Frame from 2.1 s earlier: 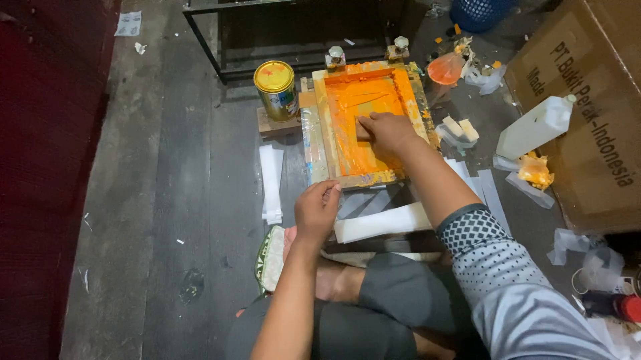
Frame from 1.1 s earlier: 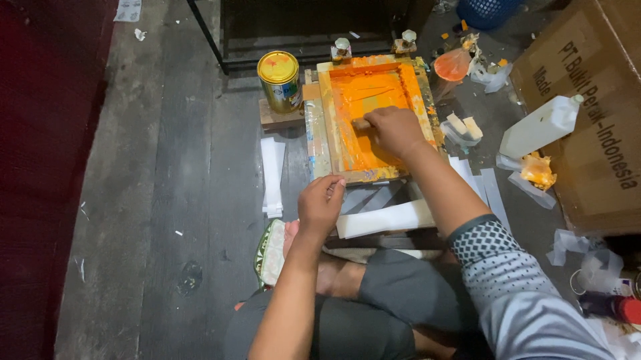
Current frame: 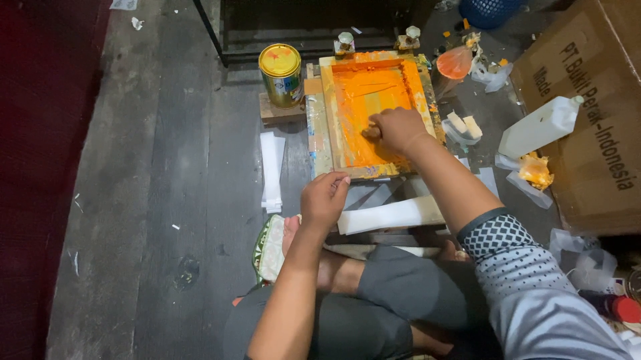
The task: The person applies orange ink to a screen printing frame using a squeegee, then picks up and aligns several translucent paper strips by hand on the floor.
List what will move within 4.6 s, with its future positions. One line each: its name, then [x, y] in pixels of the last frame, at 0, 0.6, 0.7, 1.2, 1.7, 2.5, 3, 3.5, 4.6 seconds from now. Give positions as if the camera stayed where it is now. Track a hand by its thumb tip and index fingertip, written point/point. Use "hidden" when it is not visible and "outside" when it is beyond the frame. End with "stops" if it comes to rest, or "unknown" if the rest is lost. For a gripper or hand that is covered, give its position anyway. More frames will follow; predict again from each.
wooden squeegee: [377, 131] [377, 149] [375, 136] [370, 132] [375, 138] [372, 133] [382, 157] [413, 157] [425, 161]
left hand: [347, 179]/[347, 177] [347, 180]/[346, 177] [347, 180]/[346, 176] [346, 180]/[347, 175] [346, 180]/[347, 176] [348, 181]/[348, 178] [348, 181]/[347, 176] [354, 186]/[353, 182] [357, 201]/[357, 195]
right hand: [381, 137]/[375, 125] [381, 147]/[388, 153] [380, 143]/[382, 143] [371, 145]/[356, 120] [378, 143]/[381, 143] [368, 154]/[364, 123] [388, 161]/[376, 152] [428, 166]/[404, 142] [421, 177]/[411, 151]

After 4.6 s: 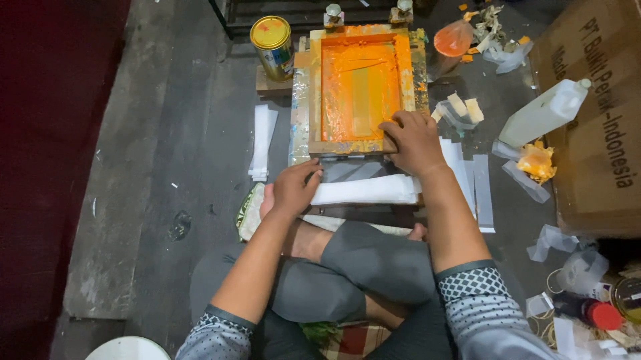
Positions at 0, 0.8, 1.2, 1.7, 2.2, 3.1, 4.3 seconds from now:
wooden squeegee: [399, 140] [424, 101] [431, 96] [422, 121] [412, 149] [448, 158] [448, 158]
orange-inked screen printing frame: [362, 90] [383, 75] [390, 74] [385, 89] [379, 109] [389, 102] [389, 102]
translucent paper strip: hidden [365, 140] [363, 130] [354, 169] [349, 174] [386, 163] [380, 164]
left hand: [319, 172]/[321, 167] [359, 169]/[352, 142] [354, 165]/[358, 148] [318, 201]/[327, 193] [308, 213]/[303, 200] [344, 194]/[335, 183] [372, 170]/[369, 174]
right hand: [391, 156]/[383, 129] [401, 124]/[405, 101] [403, 116]/[422, 84] [398, 140]/[411, 101] [387, 163]/[399, 123] [372, 182]/[374, 182] [382, 169]/[383, 169]

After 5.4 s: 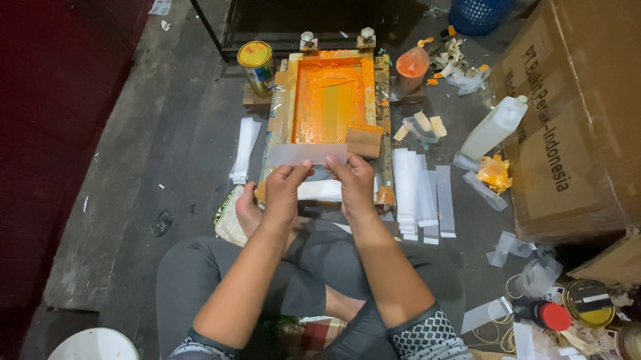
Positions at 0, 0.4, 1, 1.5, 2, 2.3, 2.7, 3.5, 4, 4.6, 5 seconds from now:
translucent paper strip: [309, 154] [307, 152] [309, 157] [323, 160] [338, 154] [332, 159] [312, 161] [296, 154] [298, 152] [296, 155] [301, 157]
left hand: [310, 161]/[309, 163] [313, 160]/[313, 162] [313, 173]/[322, 172] [328, 193]/[329, 190] [295, 171]/[296, 175] [311, 171]/[312, 175] [306, 166]/[307, 169] [267, 162]/[267, 162] [252, 165]/[250, 164] [252, 168]/[253, 167] [244, 164]/[246, 161]
right hand: [327, 158]/[330, 159] [329, 159]/[332, 156] [317, 169]/[316, 168] [327, 164]/[325, 161] [329, 159]/[335, 156] [317, 164]/[322, 162] [317, 161]/[327, 160] [342, 150]/[345, 151] [348, 150]/[352, 145] [351, 150]/[351, 146] [358, 145]/[358, 146]

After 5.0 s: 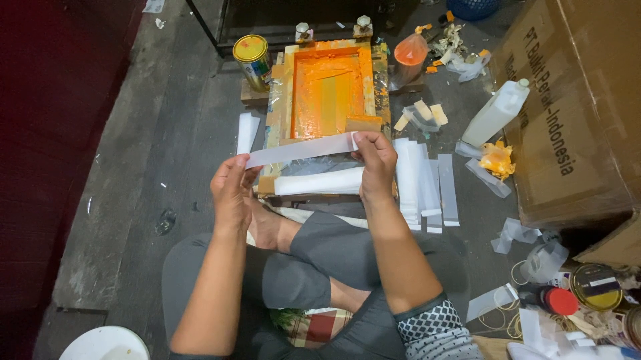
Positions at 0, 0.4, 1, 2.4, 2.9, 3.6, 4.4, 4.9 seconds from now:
translucent paper strip: [301, 150] [301, 153] [310, 152] [315, 156] [307, 158] [271, 161] [273, 153] [290, 159]
left hand: [243, 159]/[245, 157] [256, 165]/[243, 163] [260, 165]/[245, 168] [283, 171]/[283, 169] [287, 170]/[289, 170] [287, 167]/[290, 164] [290, 169]/[291, 169] [290, 172]/[292, 176]
right hand: [358, 135]/[358, 137] [346, 141]/[359, 132] [329, 159]/[326, 147] [306, 166]/[314, 163] [309, 164]/[318, 160] [308, 160]/[317, 155] [305, 175]/[307, 166] [300, 175]/[302, 167]

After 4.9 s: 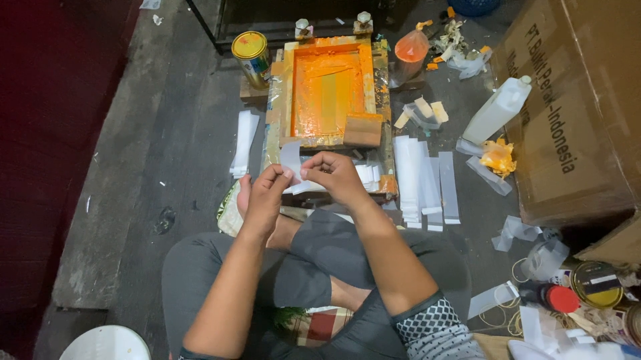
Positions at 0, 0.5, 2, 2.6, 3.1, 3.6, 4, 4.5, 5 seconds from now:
translucent paper strip: [290, 158] [297, 164] [315, 150] [303, 153] [306, 153] [288, 163] [262, 171] [220, 147] [219, 140]
left hand: [290, 172]/[292, 176] [310, 181]/[309, 182] [291, 171]/[295, 169] [288, 166]/[290, 167] [270, 164]/[271, 162] [253, 181]/[247, 173] [224, 190]/[219, 181] [214, 182]/[207, 177] [216, 176]/[226, 168]
right hand: [300, 174]/[302, 167] [306, 172]/[304, 163] [313, 154]/[318, 153] [313, 152]/[320, 151] [329, 144]/[336, 146] [329, 144]/[330, 145] [297, 156]/[299, 152] [230, 121]/[233, 119] [220, 112]/[210, 113]

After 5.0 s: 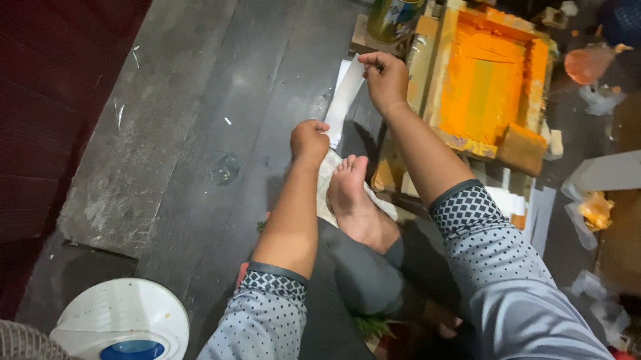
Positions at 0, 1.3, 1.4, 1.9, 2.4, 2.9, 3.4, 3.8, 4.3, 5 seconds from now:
left hand: [316, 136]/[328, 130] [359, 144]/[351, 126] [359, 144]/[350, 130] [359, 144]/[347, 128] [357, 149]/[353, 130] [357, 145]/[351, 132] [355, 153]/[349, 130] [354, 151]/[351, 121] [359, 139]/[344, 114] [355, 144]/[351, 106]
right hand: [372, 65]/[358, 60] [319, 90]/[330, 69] [319, 90]/[332, 68] [323, 86]/[338, 65] [320, 95]/[332, 72] [325, 91]/[338, 69] [330, 93]/[340, 68] [340, 91]/[340, 65] [341, 83]/[356, 59] [341, 83]/[351, 61]

